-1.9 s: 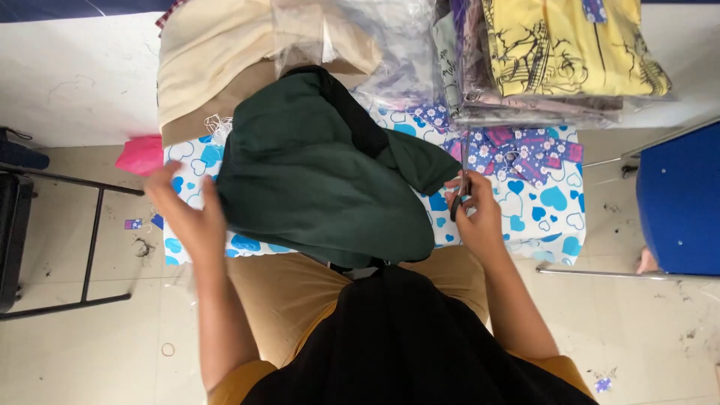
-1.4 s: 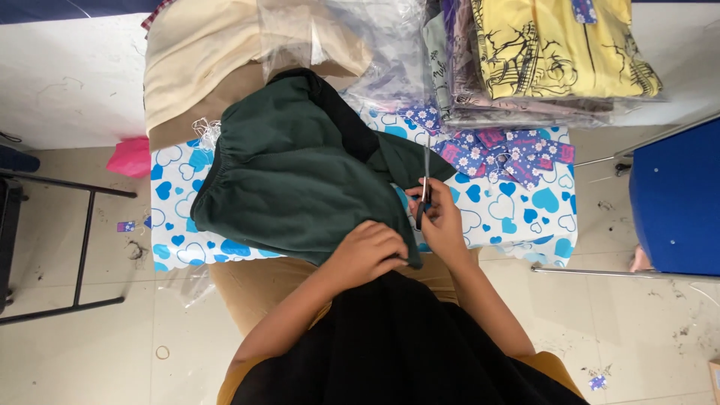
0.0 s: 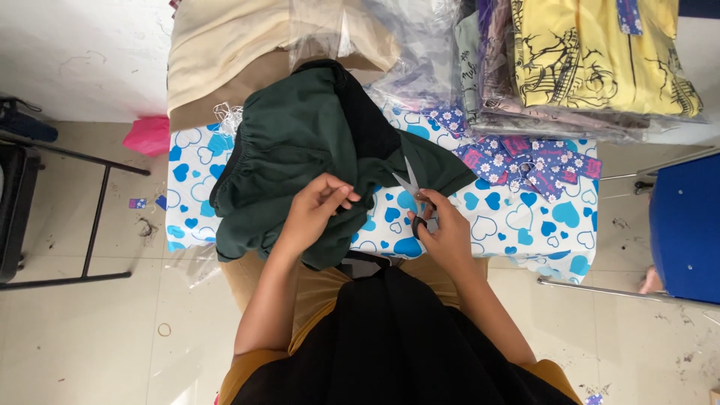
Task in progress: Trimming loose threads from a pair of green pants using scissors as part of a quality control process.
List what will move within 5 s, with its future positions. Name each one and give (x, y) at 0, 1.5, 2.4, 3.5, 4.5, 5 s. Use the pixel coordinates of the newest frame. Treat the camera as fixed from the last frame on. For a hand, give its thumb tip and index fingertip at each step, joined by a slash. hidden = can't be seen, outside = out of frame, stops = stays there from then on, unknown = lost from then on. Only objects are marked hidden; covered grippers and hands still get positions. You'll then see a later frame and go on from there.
dark green pants: (309, 166) (323, 165) stops
black-handled scissors: (416, 200) (405, 191) (404, 192) (402, 199) (396, 192) (398, 189)
left hand: (345, 187)/(352, 191) (369, 188)/(373, 181) (369, 187)/(372, 179) (340, 172)/(346, 167) (341, 172)/(346, 173) (356, 180)/(358, 174)
right hand: (413, 216)/(423, 193) (421, 213)/(415, 189) (417, 213)/(413, 189) (411, 221)/(409, 193) (413, 212)/(406, 184) (413, 212)/(410, 185)

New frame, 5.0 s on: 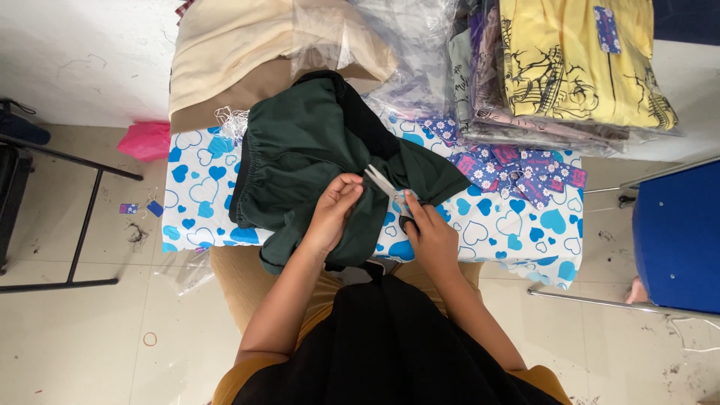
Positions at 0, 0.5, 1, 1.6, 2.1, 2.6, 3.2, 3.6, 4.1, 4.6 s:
black-handled scissors: (396, 197) (389, 200) (406, 196) (407, 193) (379, 190) (388, 188) (394, 186) (401, 184) (428, 181) (427, 194)
left hand: (355, 188)/(357, 183) (372, 200)/(365, 181) (358, 190)/(364, 181) (343, 185)/(347, 183) (328, 181)/(333, 178) (324, 183)/(332, 173) (322, 183)/(327, 170) stops
right hand: (409, 219)/(407, 193) (405, 225)/(402, 198) (413, 219)/(413, 190) (407, 224)/(413, 193) (396, 211)/(385, 188) (398, 213)/(393, 184) (397, 213)/(398, 179) (398, 211)/(404, 177) (416, 205)/(430, 173) (427, 215)/(427, 185)

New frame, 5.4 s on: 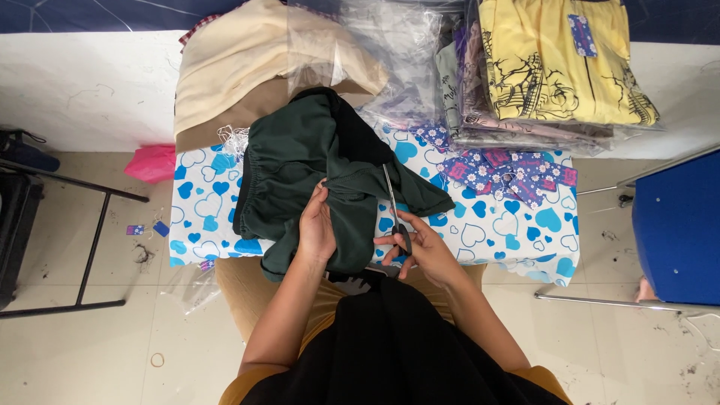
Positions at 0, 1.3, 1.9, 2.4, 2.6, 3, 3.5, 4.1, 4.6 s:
black-handled scissors: (395, 211) (373, 221) (375, 219) (399, 211) (397, 204) (369, 152) (376, 130) (323, 185) (329, 194)
left hand: (322, 191)/(328, 180) (335, 193)/(338, 189) (344, 197)/(344, 194) (320, 242)/(314, 225) (326, 253)/(310, 230) (299, 228)/(295, 227) (294, 211)/(285, 217) (279, 203)/(275, 196) (267, 206)/(261, 206)
right hand: (395, 235)/(391, 212) (379, 251)/(378, 215) (380, 250)/(379, 215) (393, 238)/(391, 211) (379, 224)/(394, 194) (382, 178)/(374, 151) (383, 142)/(378, 118) (345, 206)/(326, 175) (348, 202)/(327, 183)

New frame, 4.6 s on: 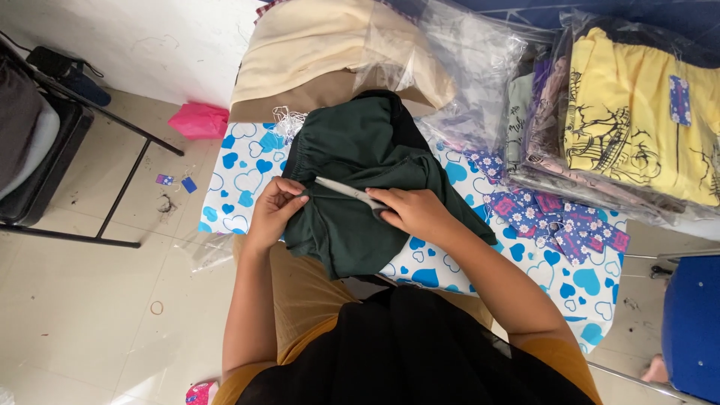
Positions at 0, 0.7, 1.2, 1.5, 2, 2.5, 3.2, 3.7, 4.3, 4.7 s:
black-handled scissors: (367, 199) (386, 198) (404, 187) (419, 174) (412, 177) (389, 183) (390, 181) (410, 162) (424, 151) (436, 155)
left hand: (303, 196)/(297, 193) (300, 195)/(292, 193) (296, 194)/(289, 192) (296, 193)/(289, 193) (296, 193)/(289, 193) (298, 196)/(289, 191) (300, 197)/(291, 188) (300, 196)/(291, 188) (310, 196)/(314, 177) (290, 180)/(302, 171)
right hand: (383, 211)/(368, 187) (404, 217)/(388, 193) (419, 206)/(409, 166) (435, 197)/(423, 157) (424, 201)/(420, 157) (403, 204)/(396, 169) (403, 203)/(394, 166) (408, 175)/(414, 153) (415, 163)/(430, 147) (417, 158)/(430, 147)

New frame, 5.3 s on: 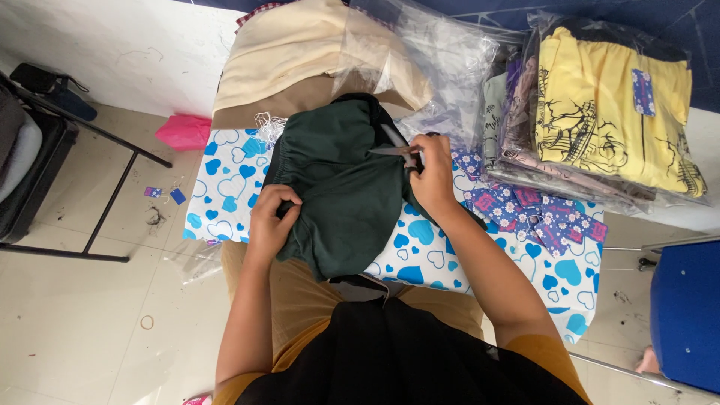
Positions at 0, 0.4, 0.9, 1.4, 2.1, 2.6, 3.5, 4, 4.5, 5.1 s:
black-handled scissors: (406, 152) (410, 137) (358, 196) (348, 210) (369, 204) (385, 201) (400, 186) (399, 209) (401, 197) (401, 189)
right hand: (415, 158)/(416, 143) (408, 161)/(417, 128) (378, 211)/(364, 190) (371, 221)/(352, 202) (387, 219)/(371, 197) (406, 217)/(393, 198) (413, 208)/(404, 188) (408, 230)/(404, 217) (407, 217)/(406, 204) (404, 212)/(402, 199)

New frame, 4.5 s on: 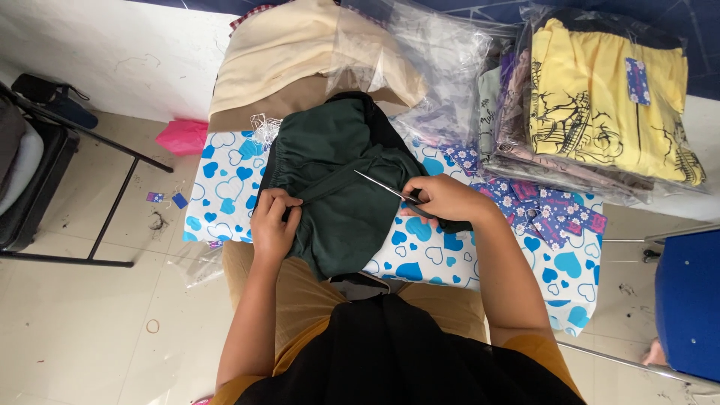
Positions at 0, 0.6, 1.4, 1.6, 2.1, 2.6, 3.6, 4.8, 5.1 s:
black-handled scissors: (399, 195) (399, 187) (393, 202) (378, 209) (367, 220) (361, 217) (347, 215) (346, 222) (345, 222)
right hand: (405, 215)/(404, 202) (402, 210)/(400, 197) (402, 226)/(392, 209) (390, 233)/(376, 218) (385, 238)/(372, 224) (376, 234)/(361, 220) (365, 231)/(351, 209) (362, 240)/(352, 220) (363, 240)/(351, 219)

